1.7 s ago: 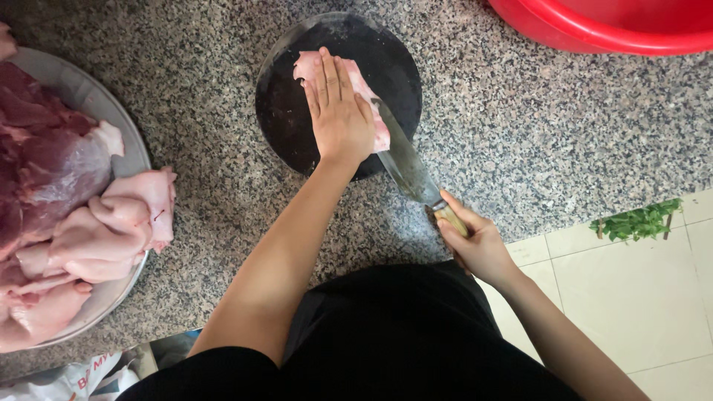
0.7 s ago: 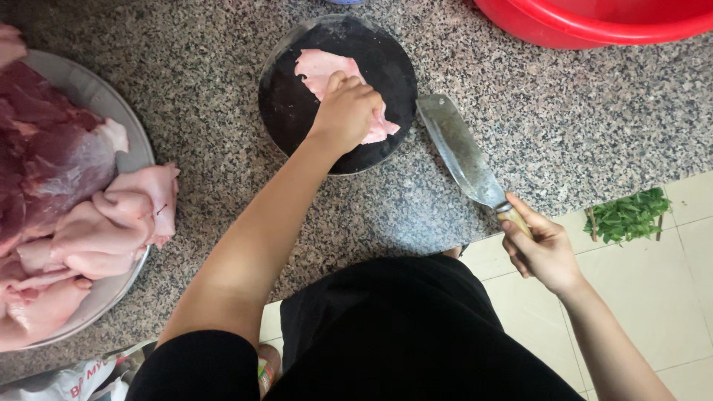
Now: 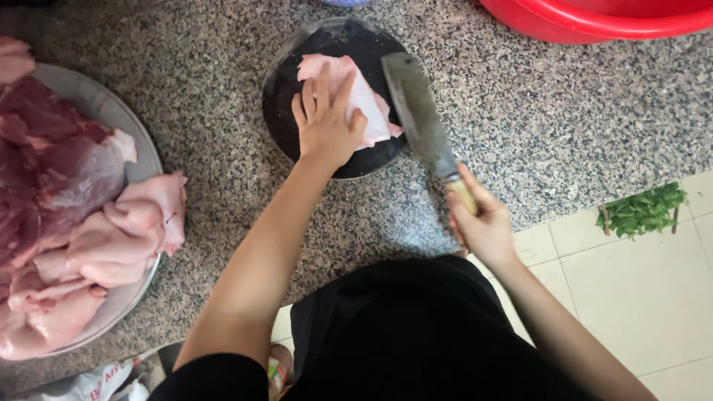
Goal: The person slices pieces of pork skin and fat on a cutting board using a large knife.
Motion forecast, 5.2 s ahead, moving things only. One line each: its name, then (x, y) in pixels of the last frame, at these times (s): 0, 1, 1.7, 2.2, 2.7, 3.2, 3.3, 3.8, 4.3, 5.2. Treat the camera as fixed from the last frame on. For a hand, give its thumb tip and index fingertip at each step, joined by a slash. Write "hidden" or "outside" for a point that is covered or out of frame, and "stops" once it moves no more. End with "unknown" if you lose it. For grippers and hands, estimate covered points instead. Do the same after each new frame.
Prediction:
large knife with wooden handle: (426, 128) (418, 131) (384, 124) (361, 99) (380, 140) (400, 172) (403, 174) (388, 131) (364, 94) (405, 184)
small ragged piece of pork skin: (354, 100) (355, 107) (339, 101) (337, 101) (345, 112) (347, 110) (348, 110) (327, 87) (333, 89) (338, 90)
left hand: (359, 116)/(350, 70) (349, 108)/(364, 81) (347, 112)/(334, 72) (346, 118)/(328, 72) (348, 118)/(326, 74) (345, 114)/(322, 73) (348, 133)/(332, 93) (354, 133)/(348, 96) (355, 130)/(348, 93) (358, 133)/(337, 92)
right hand: (449, 199)/(458, 165) (432, 198)/(443, 169) (406, 190)/(414, 157) (381, 157)/(386, 125) (404, 202)/(411, 171) (430, 228)/(434, 196) (430, 230)/(434, 199) (413, 189)/(418, 155) (392, 163)/(397, 129) (443, 240)/(443, 205)

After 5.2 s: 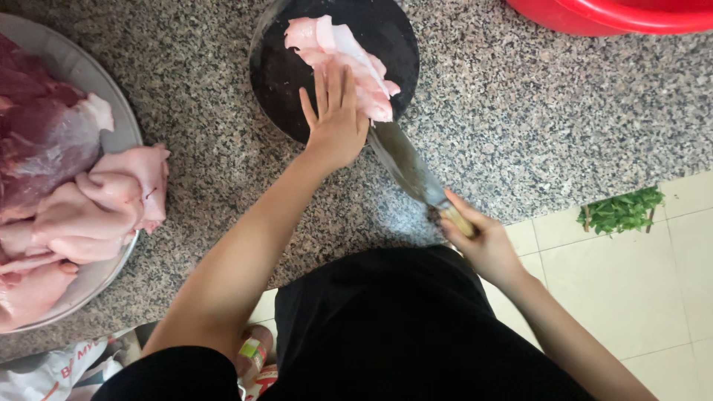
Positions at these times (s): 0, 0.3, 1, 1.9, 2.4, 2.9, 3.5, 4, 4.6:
large knife with wooden handle: (410, 169) (452, 181) (400, 83) (344, 41) (369, 96) (471, 167) (547, 228) (571, 211) (628, 157)
small ragged piece of pork skin: (348, 65) (350, 60) (353, 69) (325, 58) (334, 62) (388, 59) (579, 104) (579, 104) (554, 65)
left hand: (364, 114)/(345, 67) (372, 96)/(371, 98) (335, 69)/(317, 24) (325, 69)/(307, 25) (325, 64)/(307, 21) (322, 74)/(306, 48) (459, 162)/(467, 136) (451, 144)/(458, 119) (400, 99)/(411, 75)
right hand: (444, 228)/(447, 193) (490, 242)/(491, 209) (418, 158)/(430, 120) (371, 114)/(379, 78) (394, 165)/(400, 130) (484, 238)/(499, 211) (556, 260)/(533, 257) (539, 253)/(545, 243) (577, 207)/(596, 196)

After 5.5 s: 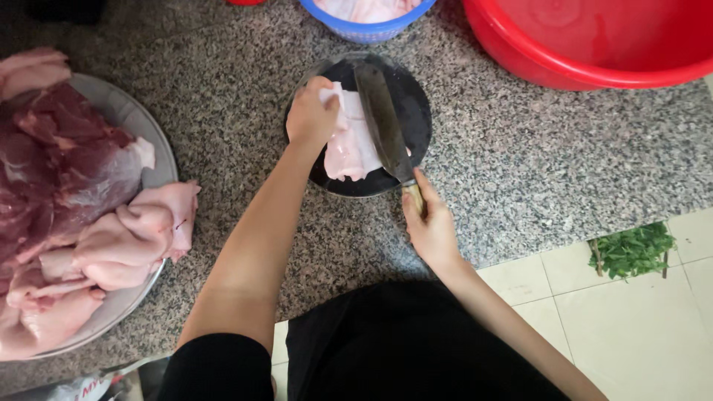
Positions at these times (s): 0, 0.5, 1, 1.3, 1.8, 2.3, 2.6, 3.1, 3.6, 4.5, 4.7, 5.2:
large knife with wooden handle: (385, 131) (374, 137) (375, 143) (366, 125) (373, 146) (381, 186) (428, 176) (450, 138) (383, 130) (394, 158) (404, 127) (379, 115)
small ragged piece of pork skin: (351, 134) (346, 116) (342, 115) (339, 98) (341, 113) (341, 115) (345, 122) (347, 116) (347, 99) (352, 87) (354, 98) (356, 104)
left hand: (334, 106)/(329, 90) (344, 117)/(327, 105) (340, 123)/(328, 120) (344, 136)/(337, 127) (340, 140)/(333, 139) (324, 146)/(316, 138) (316, 154)/(309, 139) (361, 201)/(366, 174) (362, 163)/(359, 155) (351, 162)/(347, 157) (334, 105)/(327, 101) (320, 91)/(312, 90)
right hand: (404, 196)/(415, 168) (391, 197)/(402, 169) (395, 205)/(403, 175) (384, 181)/(391, 153) (394, 208)/(402, 180) (410, 248)/(414, 216) (439, 246)/(457, 216) (444, 208)/(450, 205) (403, 195)/(414, 163) (417, 220)/(429, 186) (421, 198)/(434, 166) (406, 172)/(413, 144)

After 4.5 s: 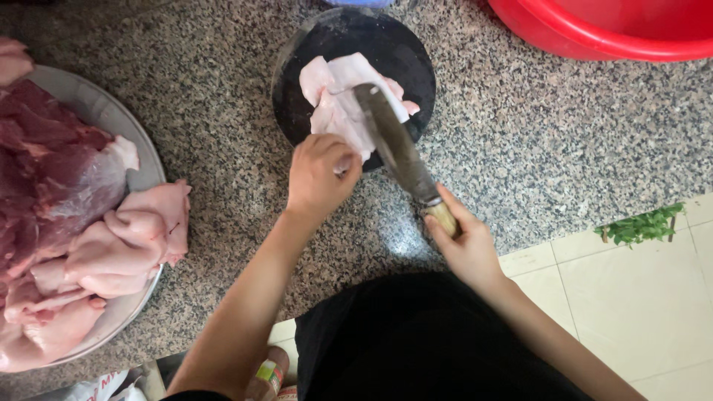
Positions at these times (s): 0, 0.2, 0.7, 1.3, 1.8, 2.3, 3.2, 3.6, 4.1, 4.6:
large knife with wooden handle: (399, 154) (409, 119) (380, 107) (372, 103) (378, 110) (399, 110) (376, 109) (357, 84) (386, 118) (405, 91)
small ragged piece of pork skin: (349, 105) (350, 114) (349, 117) (351, 120) (351, 119) (352, 122) (349, 122) (348, 119) (350, 123) (356, 109)
left hand: (352, 160)/(347, 156) (330, 97)/(322, 92) (313, 80)/(304, 78) (311, 84)/(301, 85) (309, 86)/(297, 88) (305, 98)/(292, 81) (320, 90)/(311, 96) (318, 94)/(308, 100) (307, 109)/(303, 116) (340, 65)/(313, 35)
right hand: (426, 221)/(438, 183) (430, 197)/(443, 160) (413, 169)/(419, 137) (409, 163)/(411, 133) (416, 166)/(416, 135) (442, 173)/(442, 140) (418, 167)/(419, 135) (398, 141)/(400, 112) (433, 175)/(430, 141) (444, 161)/(449, 126)

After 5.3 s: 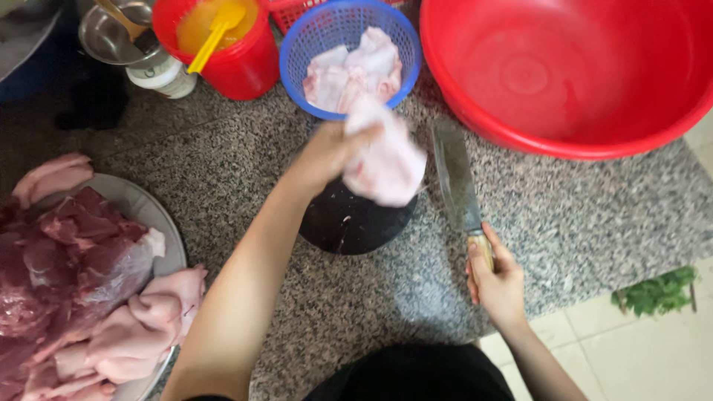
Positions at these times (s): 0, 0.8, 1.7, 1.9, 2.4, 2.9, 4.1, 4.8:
large knife with wooden handle: (459, 189) (348, 214) (335, 221) (359, 201) (437, 179) (470, 172) (412, 249) (500, 193)
small ragged piece of pork skin: (381, 156) (355, 64) stops
long strip of pork skin: (173, 299) (173, 299) (116, 301) (155, 254) (212, 150) (341, 180) (367, 171) (356, 174)
left hand: (380, 141)/(380, 152) (229, 301)/(228, 294) (131, 281)/(142, 277) (157, 240)/(160, 237) (195, 71)/(163, 63) (386, 212)/(390, 197) (314, 122)/(323, 125) (282, 204)/(292, 205)
right hand: (474, 249)/(483, 225) (388, 268)/(388, 237) (375, 271)/(375, 238) (394, 256)/(399, 226) (455, 243)/(467, 213) (481, 243)/(497, 213) (449, 294)/(446, 267) (511, 246)/(524, 223)

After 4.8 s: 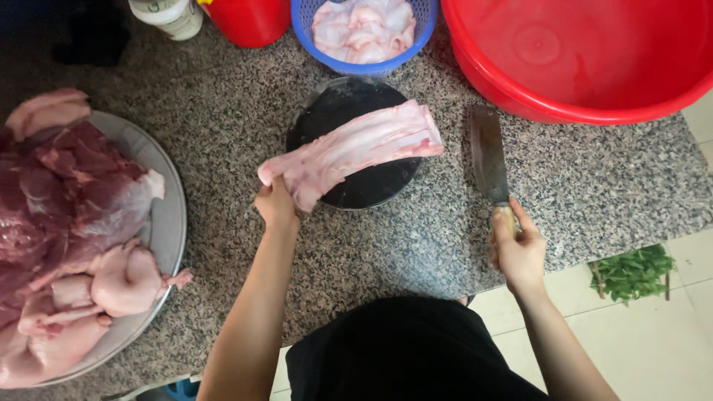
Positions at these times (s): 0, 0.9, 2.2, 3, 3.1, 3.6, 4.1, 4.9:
large knife with wooden handle: (490, 167) (362, 172) (341, 152) (386, 229) (384, 220) (360, 184) (368, 163) (470, 154)
long strip of pork skin: (351, 147) (335, 146) (331, 151) (351, 154) (350, 154) (348, 150) (380, 138) (398, 122)
tapered piece of pork skin: hidden hidden hidden hidden hidden hidden (244, 178) (224, 187)
left hand: (275, 172)/(285, 175) (254, 164)/(232, 155) (339, 158)/(319, 134) (320, 163)/(308, 157) (319, 163)/(308, 158) (321, 163)/(311, 159) (239, 163)/(222, 160) (386, 114)/(376, 109)
right hand: (497, 216)/(509, 197) (381, 236)/(389, 198) (359, 216)/(366, 176) (418, 299)/(416, 248) (418, 297)/(418, 244) (390, 252)/(388, 206) (394, 231)/(397, 188) (458, 234)/(487, 197)

